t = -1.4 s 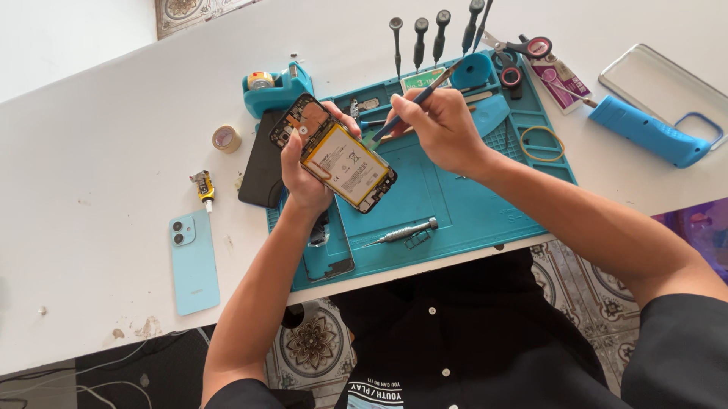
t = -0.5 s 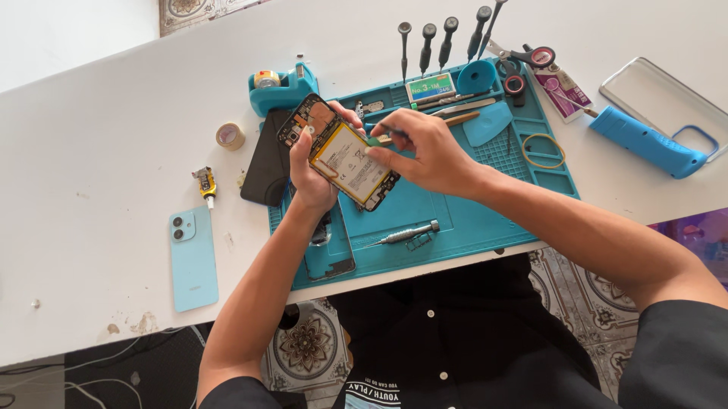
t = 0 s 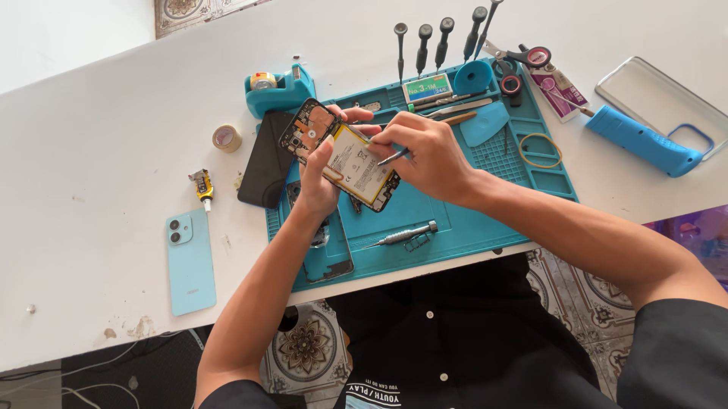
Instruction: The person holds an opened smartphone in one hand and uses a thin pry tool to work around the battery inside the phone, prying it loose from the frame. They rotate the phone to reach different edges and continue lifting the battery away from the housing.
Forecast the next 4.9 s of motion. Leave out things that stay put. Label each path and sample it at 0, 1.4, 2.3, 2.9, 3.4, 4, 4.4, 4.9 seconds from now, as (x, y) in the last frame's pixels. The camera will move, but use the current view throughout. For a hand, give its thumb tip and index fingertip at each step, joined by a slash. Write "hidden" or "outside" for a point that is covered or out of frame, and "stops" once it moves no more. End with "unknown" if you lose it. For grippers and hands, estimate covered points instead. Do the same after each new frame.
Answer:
opened smartphone frame: (339, 155) (334, 147) (334, 146) (327, 148) (331, 151) (333, 146) (329, 150) (319, 143)
yellow-edged phone battery: (355, 165) (346, 174) (338, 187) (341, 167) (349, 165) (341, 183) (314, 191) (297, 181)
blue-handled pry tool: (395, 157) (393, 194) (375, 211) (395, 166) (389, 151) (376, 195) (399, 116) (415, 117)
wooden cleaning brush: (449, 120) (449, 120) (449, 120) (449, 120) (449, 120) (449, 120) (449, 120) (397, 128)
left hand: (327, 144)/(343, 123) (312, 131)/(328, 108) (300, 140)/(331, 114) (288, 141)/(330, 113) (290, 144)/(337, 117) (319, 133)/(339, 112) (301, 140)/(325, 106) (282, 125)/(311, 98)
right hand: (379, 153)/(378, 147) (368, 180)/(375, 175) (366, 210)/(365, 200) (381, 167)/(380, 158) (373, 156)/(377, 143) (364, 212)/(359, 188) (387, 123)/(400, 123) (423, 127)/(425, 116)

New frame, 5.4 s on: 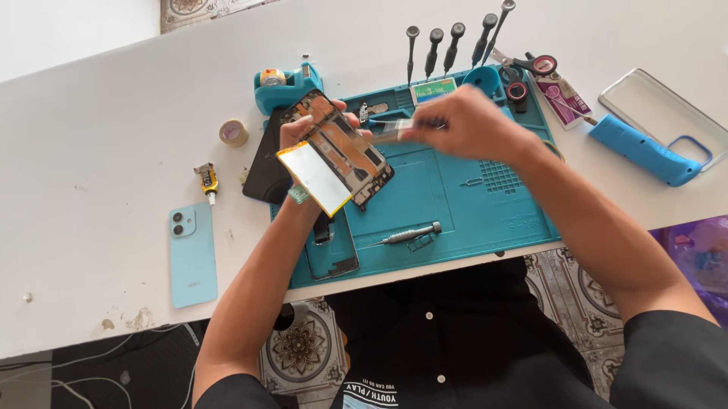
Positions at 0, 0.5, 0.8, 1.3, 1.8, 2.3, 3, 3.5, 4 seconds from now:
opened smartphone frame: (337, 147) (354, 160) (358, 161) stops
yellow-edged phone battery: (315, 178) (330, 190) (333, 193) (337, 196) stops
blue-handled pry tool: (409, 124) (421, 135) (410, 123) (425, 111) (420, 116) (407, 113) (411, 127) (421, 162) (431, 155)
wooden cleaning brush: (403, 135) (397, 162) (384, 140) (398, 127) (389, 129) (384, 122) (378, 141) (403, 189) (422, 186)
left hand: (305, 116)/(341, 102) (334, 124)/(374, 123) (327, 116)/(377, 121) (327, 115)/(381, 127) (313, 112)/(382, 125) (305, 112)/(384, 126) (309, 108)/(381, 124) stops
right hand: (406, 139)/(421, 142) (414, 162)/(442, 148) (397, 143)/(421, 138) (410, 130)/(436, 124) (404, 134)/(426, 131) (391, 125)/(411, 133) (393, 141)/(405, 140) (415, 185)/(432, 174) (433, 184)/(450, 165)

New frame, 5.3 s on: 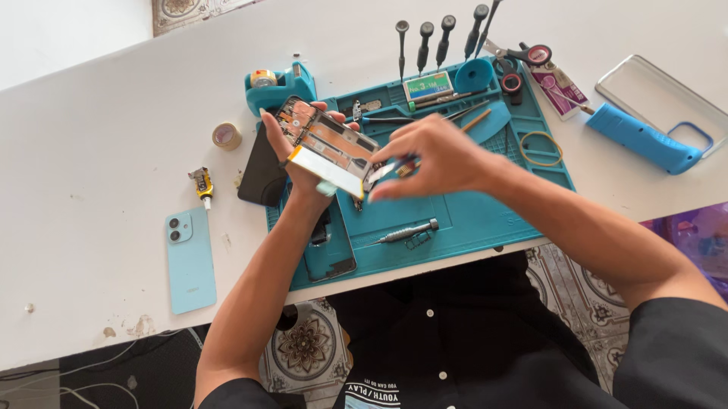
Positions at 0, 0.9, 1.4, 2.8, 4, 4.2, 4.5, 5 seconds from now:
opened smartphone frame: (329, 143) (327, 147) (326, 148) (319, 145) (341, 142) (349, 107) (355, 114) (360, 124)
yellow-edged phone battery: (328, 173) (341, 154) (337, 155) (334, 155) (353, 151) (359, 119) (365, 126) (368, 137)
blue-handled pry tool: (397, 166) (387, 147) (387, 152) (378, 179) (384, 133) (412, 115) (406, 125) (402, 116)
left hand: (258, 115)/(319, 107) (252, 135)/(322, 110) (257, 138)/(321, 110) (292, 125)/(313, 102) (341, 133)/(335, 100) (341, 122)/(345, 104) (348, 121)/(353, 110) (355, 123)/(356, 114)
right hand: (381, 197)/(376, 166) (372, 170)/(388, 168) (371, 178)/(383, 158) (371, 167)/(370, 147) (374, 146)/(389, 160) (387, 121)/(396, 134) (380, 134)/(384, 126) (380, 139)/(384, 90)

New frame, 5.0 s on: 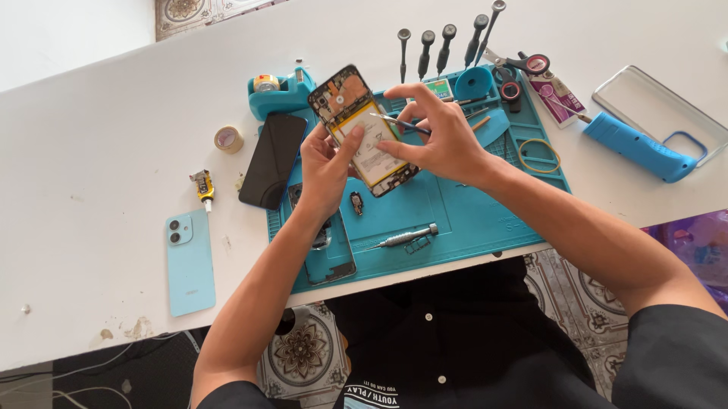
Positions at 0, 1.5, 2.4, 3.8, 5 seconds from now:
opened smartphone frame: (363, 131) (382, 136) (386, 170) (390, 167) (397, 164)
yellow-edged phone battery: (371, 143) (398, 146) (400, 170) (407, 167) (414, 165)
blue-handled pry tool: (404, 124) (410, 143) (415, 171) (414, 167) (416, 158)
left hand: (358, 130)/(359, 121) (364, 158)/(327, 94) (362, 162)/(356, 153) (371, 174)/(371, 157) (366, 171)/(377, 153)
right hand: (383, 146)/(387, 98) (408, 180)/(371, 113) (418, 204)/(368, 156) (428, 197)/(385, 132) (431, 194)/(389, 137)

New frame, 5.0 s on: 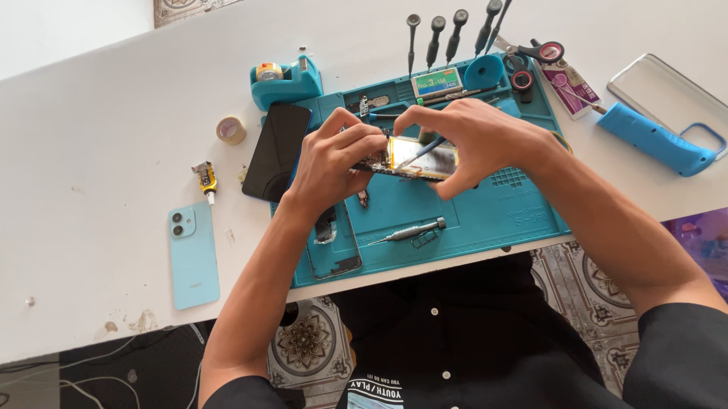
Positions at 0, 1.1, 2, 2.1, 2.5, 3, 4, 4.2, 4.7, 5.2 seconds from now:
left hand: (372, 165)/(384, 145) (381, 159)/(382, 148) (379, 154)/(379, 143) (380, 155)/(380, 144) (372, 156)/(386, 146) (382, 153)/(379, 142) (378, 152)/(379, 144) (373, 150)/(382, 143) (376, 149)/(383, 132) (379, 150)/(383, 118)
right hand: (439, 188)/(396, 129) (437, 185)/(399, 117) (438, 183)/(400, 114) (437, 185)/(400, 113) (438, 187)/(401, 116) (436, 186)/(399, 113) (436, 187)/(398, 110) (435, 186)/(394, 114) (431, 183)/(396, 107) (431, 184)/(393, 114)

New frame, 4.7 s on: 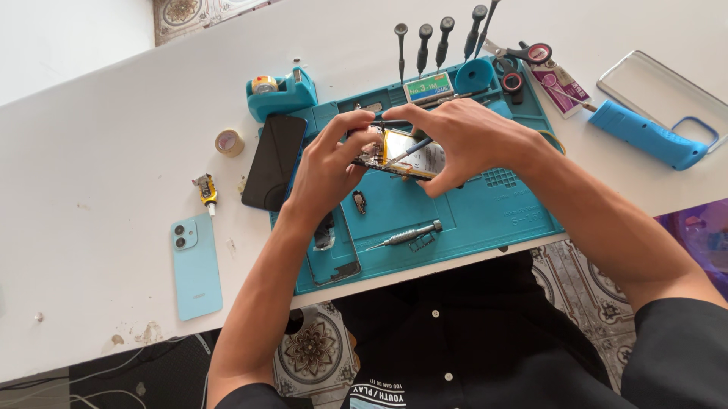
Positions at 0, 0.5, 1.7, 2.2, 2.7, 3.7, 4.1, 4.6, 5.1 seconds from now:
opened smartphone frame: (396, 152) (393, 152) (395, 160) (399, 168) stops
yellow-edged phone battery: (413, 153) (412, 153) (413, 159) (416, 166) stops
left hand: (371, 156)/(377, 138) (374, 157)/(376, 125) (364, 165)/(377, 144) (381, 171)/(373, 154) (376, 161)/(375, 154) (375, 162)/(370, 156) (376, 178)/(381, 154) (376, 175)/(379, 154) (369, 181)/(381, 152)
right hand: (427, 187)/(389, 114) (427, 187)/(386, 120) (430, 192)/(394, 128) (439, 192)/(392, 140) (435, 200)/(381, 149) (430, 202)/(383, 153) (433, 202)/(385, 152) (433, 201)/(386, 157) (434, 199)/(389, 142)

